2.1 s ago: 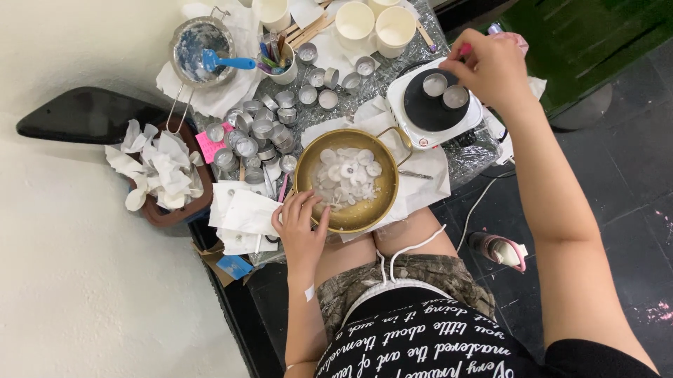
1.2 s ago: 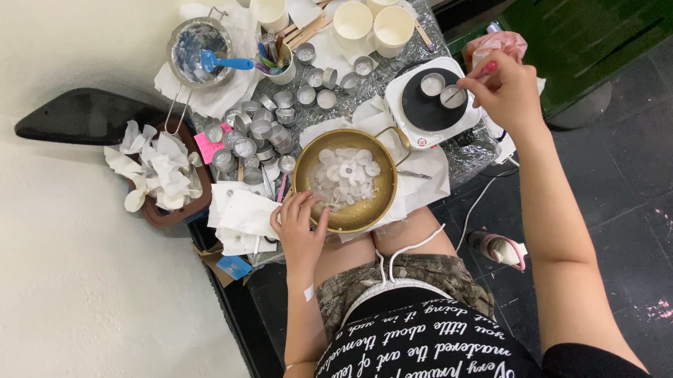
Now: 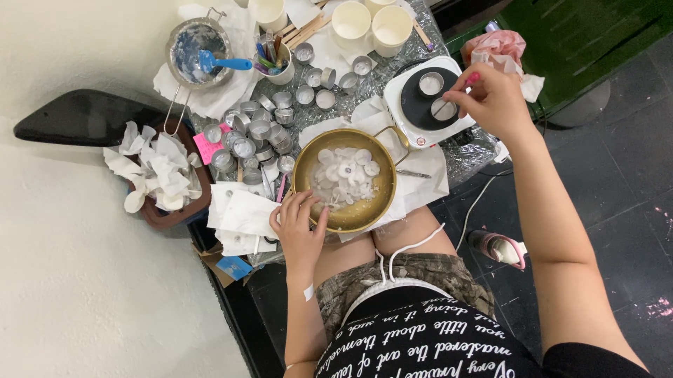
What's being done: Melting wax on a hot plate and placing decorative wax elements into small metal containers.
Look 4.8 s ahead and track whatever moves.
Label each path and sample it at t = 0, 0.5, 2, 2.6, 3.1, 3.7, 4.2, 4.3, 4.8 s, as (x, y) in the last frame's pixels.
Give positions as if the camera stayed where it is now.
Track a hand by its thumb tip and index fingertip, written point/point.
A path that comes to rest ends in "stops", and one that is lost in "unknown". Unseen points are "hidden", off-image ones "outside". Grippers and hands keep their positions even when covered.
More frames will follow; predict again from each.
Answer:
pink-handled metal pick: (464, 87) (473, 85) (456, 53) (456, 54) (466, 61) (465, 59) (466, 66) (469, 66) (462, 76)
right hand: (450, 94)/(461, 91) (457, 91)/(473, 88) (437, 65)/(453, 60) (436, 66)/(453, 60) (446, 69)/(458, 65) (446, 63)/(464, 63) (449, 72)/(461, 67) (457, 70)/(468, 67) (447, 80)/(463, 75)

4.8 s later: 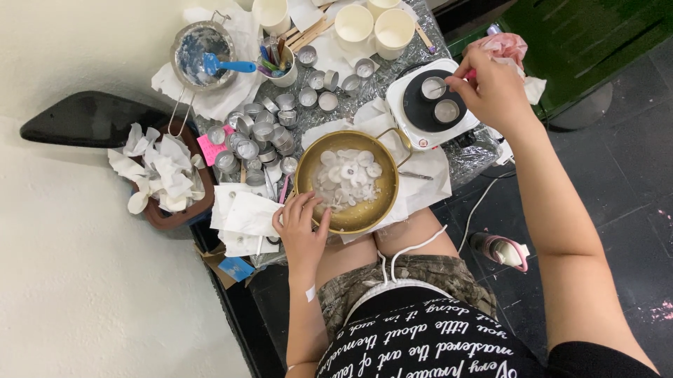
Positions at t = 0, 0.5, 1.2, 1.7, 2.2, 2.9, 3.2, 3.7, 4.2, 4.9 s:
pink-handled metal pick: (463, 78) (461, 78) (493, 102) (474, 99) (493, 104) (466, 113) (479, 106) (463, 103) (461, 100) (468, 95)
right hand: (448, 82)/(463, 76) (447, 82)/(462, 77) (484, 98)/(496, 98) (457, 103)/(472, 97) (481, 101)/(492, 103) (457, 111)/(466, 109) (472, 102)/(482, 103) (453, 101)/(463, 100) (449, 99)/(459, 96) (457, 93)/(467, 92)

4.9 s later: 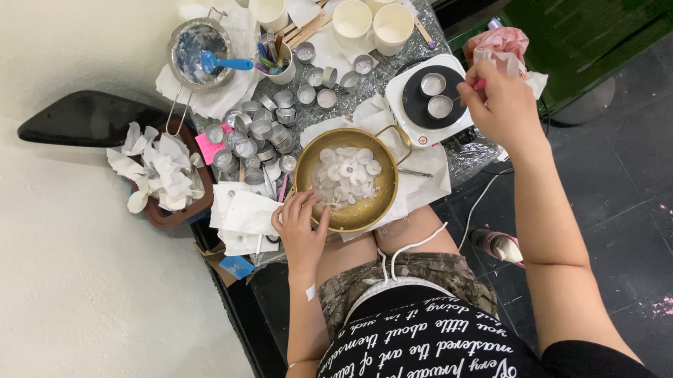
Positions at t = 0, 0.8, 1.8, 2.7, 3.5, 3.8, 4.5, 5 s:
pink-handled metal pick: (471, 90) (468, 98) (491, 107) (486, 128) (491, 129) (475, 126) (477, 122) (474, 113)
right hand: (460, 88)/(470, 87) (456, 98)/(466, 96) (488, 99)/(497, 101) (482, 122)/(490, 126) (490, 124)/(498, 128) (466, 122)/(480, 123) (469, 113)/(472, 117) (471, 106)/(473, 110)

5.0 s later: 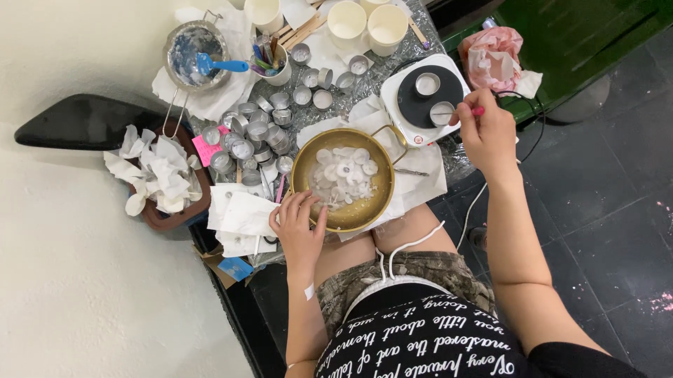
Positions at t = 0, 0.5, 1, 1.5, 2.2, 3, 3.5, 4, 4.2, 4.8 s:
pink-handled metal pick: (467, 111) (476, 110) (466, 107) (475, 123) (472, 127) (475, 125) (475, 106) (480, 95) (479, 97) (499, 98)
left hand: (325, 208)/(317, 201) (325, 208)/(316, 200) (326, 208)/(316, 200) (325, 209)/(316, 201) (325, 208)/(316, 201) (326, 207)/(317, 200) (326, 206)/(318, 198) (327, 206)/(317, 199) (326, 206)/(318, 199) (403, 188)/(407, 166)
right hand: (463, 104)/(465, 108) (472, 100)/(474, 106) (464, 100)/(467, 103) (468, 116)/(473, 117) (469, 121)/(474, 123) (475, 120)/(477, 122) (473, 99)/(474, 103) (475, 87)/(475, 93) (474, 88)/(474, 93) (503, 88)/(498, 93)

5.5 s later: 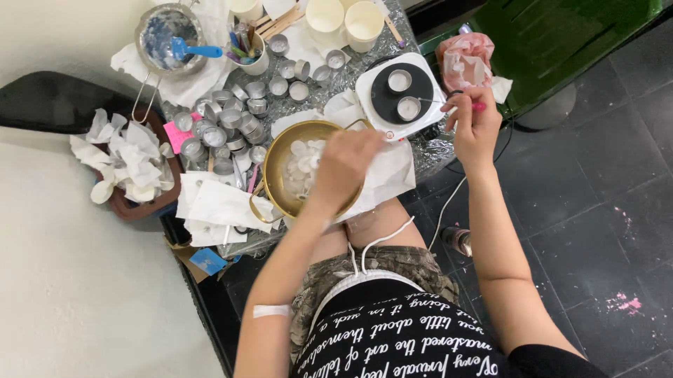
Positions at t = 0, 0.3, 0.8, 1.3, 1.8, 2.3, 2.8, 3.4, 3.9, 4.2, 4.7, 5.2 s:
pink-handled metal pick: (460, 104) (449, 101) (437, 100) (436, 106) (435, 99) (426, 96) (425, 89) (424, 91) (447, 89) (444, 94) (437, 82) (444, 88)
metal tweezers: (379, 136) (372, 106) (389, 107) (396, 110) (386, 113) (376, 116) (365, 119) (343, 153) stops
left hand: (374, 151)/(383, 135) (372, 109)/(369, 100) (390, 113)/(388, 103) (392, 115)/(396, 106) (383, 115)/(394, 103) (383, 112)/(393, 99) (369, 125)/(367, 115) (342, 157)/(335, 152) stops
right hand: (464, 96)/(460, 100) (442, 95)/(449, 98) (427, 95)/(435, 97) (429, 99)/(436, 103) (427, 93)/(434, 96) (418, 89)/(424, 93) (414, 85)/(423, 88) (414, 88)/(423, 89) (439, 84)/(449, 86) (437, 88)/(448, 90) (425, 79)/(436, 79) (436, 82)/(446, 86)

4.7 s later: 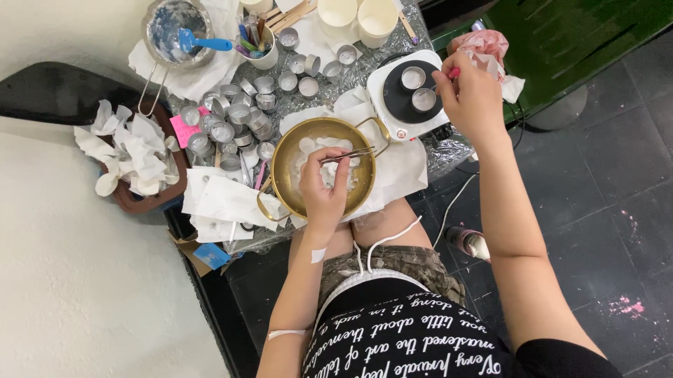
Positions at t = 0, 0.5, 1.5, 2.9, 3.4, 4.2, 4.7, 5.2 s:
pink-handled metal pick: (447, 79) (454, 85) (456, 90) (467, 151) (458, 154) (467, 148) (470, 145) (482, 55)
right hand: (435, 76)/(446, 76) (446, 79)/(456, 83) (450, 82)/(460, 84) (441, 136)/(465, 136) (438, 139)/(458, 142) (445, 133)/(466, 137) (462, 132)/(471, 131) (491, 47)/(488, 48)

